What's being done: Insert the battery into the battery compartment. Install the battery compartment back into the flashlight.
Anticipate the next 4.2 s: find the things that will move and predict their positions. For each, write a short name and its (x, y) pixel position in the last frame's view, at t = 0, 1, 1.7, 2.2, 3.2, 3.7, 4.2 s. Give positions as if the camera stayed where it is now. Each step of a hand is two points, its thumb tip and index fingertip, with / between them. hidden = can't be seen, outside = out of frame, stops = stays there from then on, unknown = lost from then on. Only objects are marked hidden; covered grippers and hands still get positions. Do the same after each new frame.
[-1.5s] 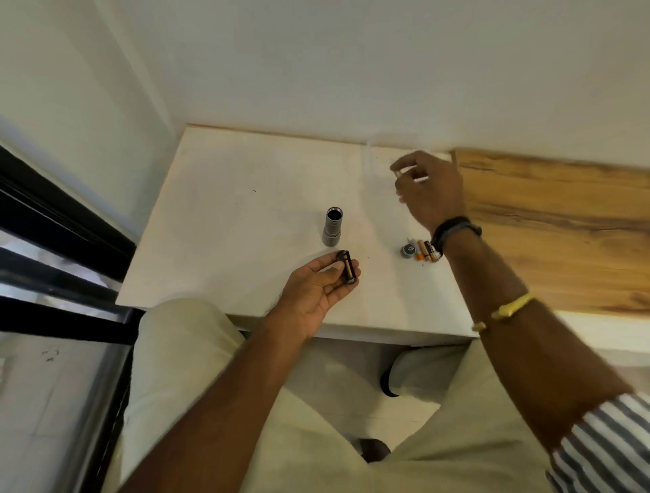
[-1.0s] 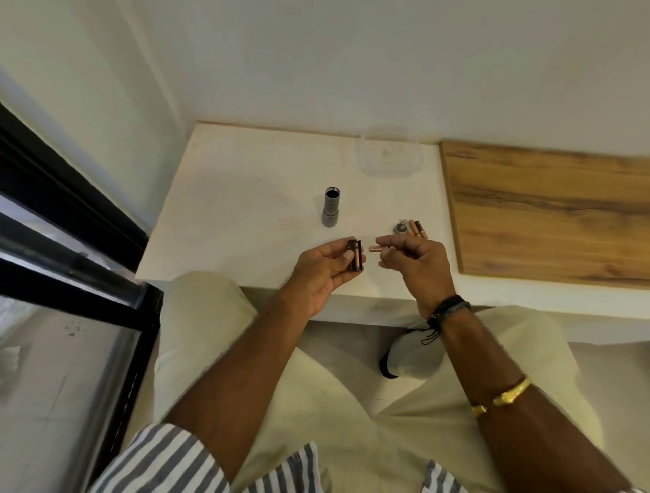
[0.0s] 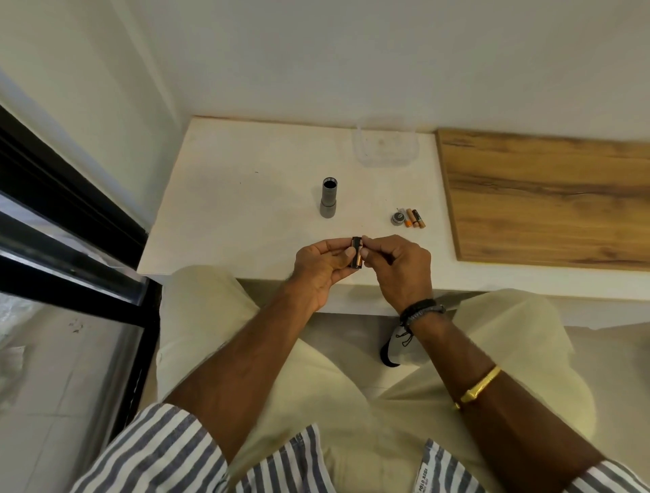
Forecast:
silver flashlight body: (328, 198) (328, 198) (328, 195) (330, 217) (348, 239) (344, 236) (343, 236)
black battery holder: (356, 252) (359, 252) (377, 231) (384, 221) (366, 233) hidden hidden
left hand: (354, 253)/(354, 244) (353, 253)/(355, 244) (340, 197)/(321, 178) (340, 219)/(333, 208) (355, 246)/(349, 227) (347, 238)/(347, 224) (346, 238)/(348, 225)
right hand: (368, 247)/(367, 237) (359, 250)/(363, 236) (378, 236)/(385, 222) (386, 230)/(388, 215) (378, 232)/(377, 227) (407, 219)/(409, 212) (392, 225)/(397, 217)

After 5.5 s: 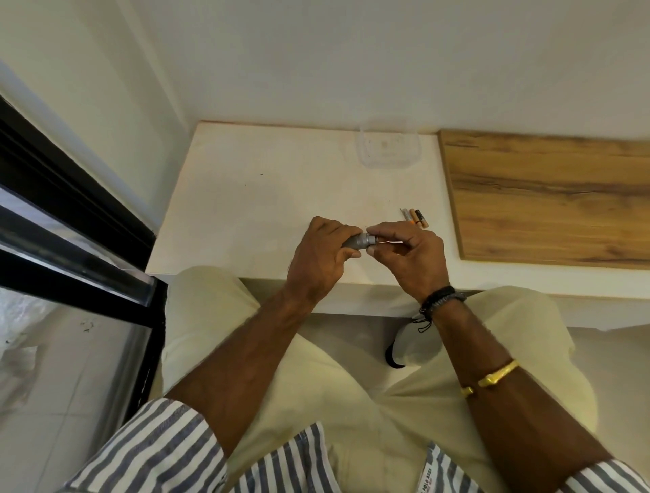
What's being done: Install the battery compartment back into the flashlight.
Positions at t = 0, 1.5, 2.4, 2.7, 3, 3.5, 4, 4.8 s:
right hand: (373, 247)/(372, 228) (378, 228)/(381, 256) (380, 227)/(378, 251) (372, 246)/(369, 230) (376, 232)/(376, 244) (373, 246)/(371, 230) (379, 229)/(381, 250) (378, 232)/(380, 252)

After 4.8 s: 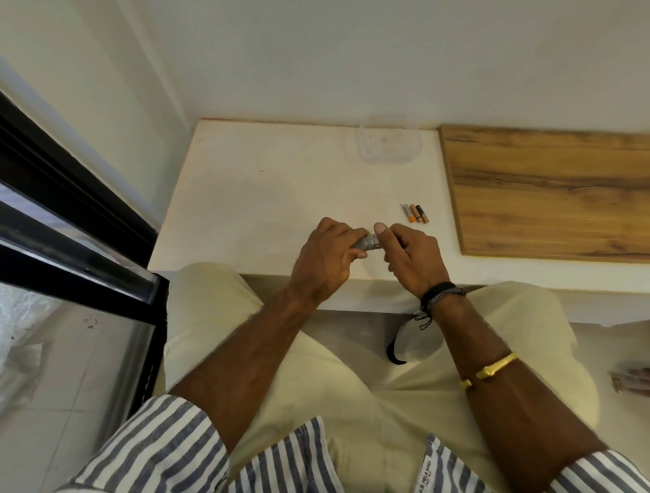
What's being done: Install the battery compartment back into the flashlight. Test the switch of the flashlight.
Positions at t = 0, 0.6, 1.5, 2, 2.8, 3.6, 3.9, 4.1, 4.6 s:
silver flashlight body: (357, 243) (359, 243) (361, 242) (376, 242) (398, 237) stops
round flashlight tail cap: (377, 241) (375, 240) (392, 227) (402, 220) (432, 233) stops
left hand: (361, 248)/(361, 232) (362, 247)/(363, 232) (364, 245)/(363, 237) (342, 215)/(342, 213) (288, 199)/(326, 212) stops
right hand: (378, 226)/(380, 246) (375, 231)/(382, 250) (373, 228)/(383, 246) (400, 218)/(391, 218) (428, 227)/(422, 224) (431, 226)/(418, 223) stops

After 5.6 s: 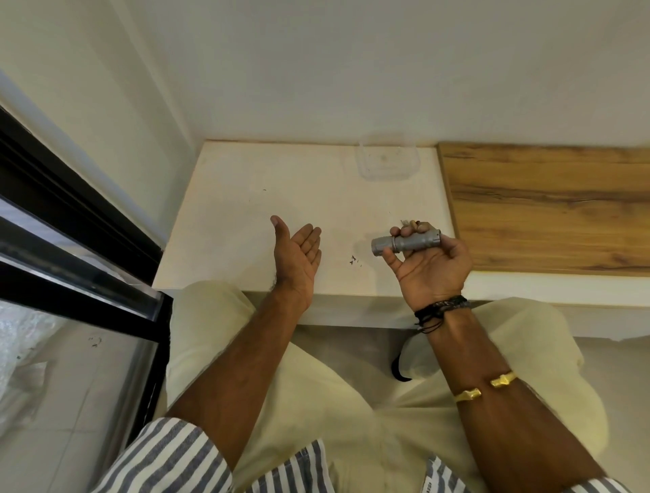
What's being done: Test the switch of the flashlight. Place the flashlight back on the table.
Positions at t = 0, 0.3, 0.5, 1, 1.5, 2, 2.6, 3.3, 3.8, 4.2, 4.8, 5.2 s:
silver flashlight body: (404, 243) (404, 240) (405, 235) (403, 242) (398, 240) (386, 249) (369, 243) (356, 230) (331, 185) (324, 151) (320, 134) (321, 130)
round flashlight tail cap: (435, 238) (432, 237) (429, 235) (423, 241) (431, 237) (418, 245) (392, 232) (376, 215) (343, 171) (327, 135) (321, 119) (322, 115)
left hand: (277, 220)/(311, 226) (277, 219)/(313, 225) (276, 219)/(312, 225) (270, 222)/(304, 225) (274, 218)/(314, 225) (279, 219)/(319, 224) (325, 224)/(330, 224) (336, 244)/(336, 227) (325, 203)/(322, 190) (319, 161)/(321, 151) (314, 135)/(317, 127) (316, 133)/(316, 125)
right hand: (432, 235)/(418, 229) (427, 225)/(416, 228) (394, 237)/(405, 227) (393, 248)/(397, 236) (429, 236)/(414, 227) (415, 241)/(401, 237) (391, 229)/(374, 227) (359, 223)/(355, 214) (330, 187)/(333, 166) (322, 151)/(327, 133) (318, 132)/(322, 118) (321, 130)/(324, 116)

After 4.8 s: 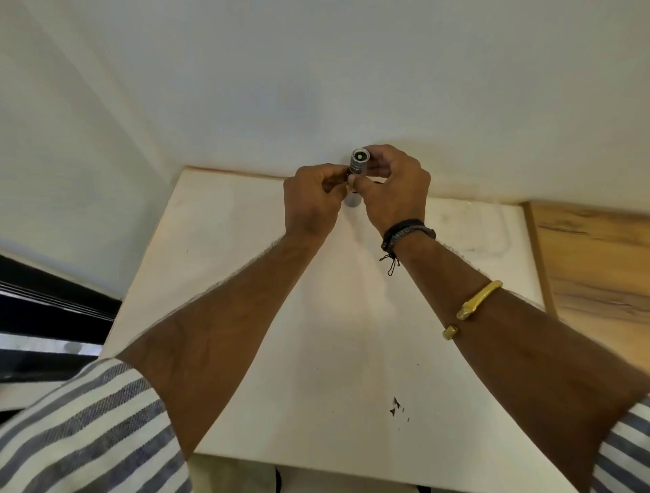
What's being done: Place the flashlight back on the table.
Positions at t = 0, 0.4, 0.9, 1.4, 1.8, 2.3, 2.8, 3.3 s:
gray and orange battery: hidden hidden hidden (500, 372) (492, 366) (478, 367) (480, 242) (451, 228)
pair of orange and black batteries: (512, 369) (512, 369) (512, 369) (512, 369) (503, 351) (496, 349) (494, 222) (455, 218)
left hand: (347, 181)/(352, 168) (351, 177)/(351, 163) (378, 224)/(373, 219) (488, 353)/(486, 333) (481, 354)/(487, 345) (467, 355)/(464, 348) (474, 234)/(465, 229) (437, 220)/(436, 210)
right hand: (353, 178)/(363, 155) (358, 175)/(366, 151) (426, 220)/(430, 204) (536, 354)/(536, 342) (502, 352)/(510, 344) (502, 355)/(497, 344) (494, 221)/(486, 215) (463, 218)/(457, 209)

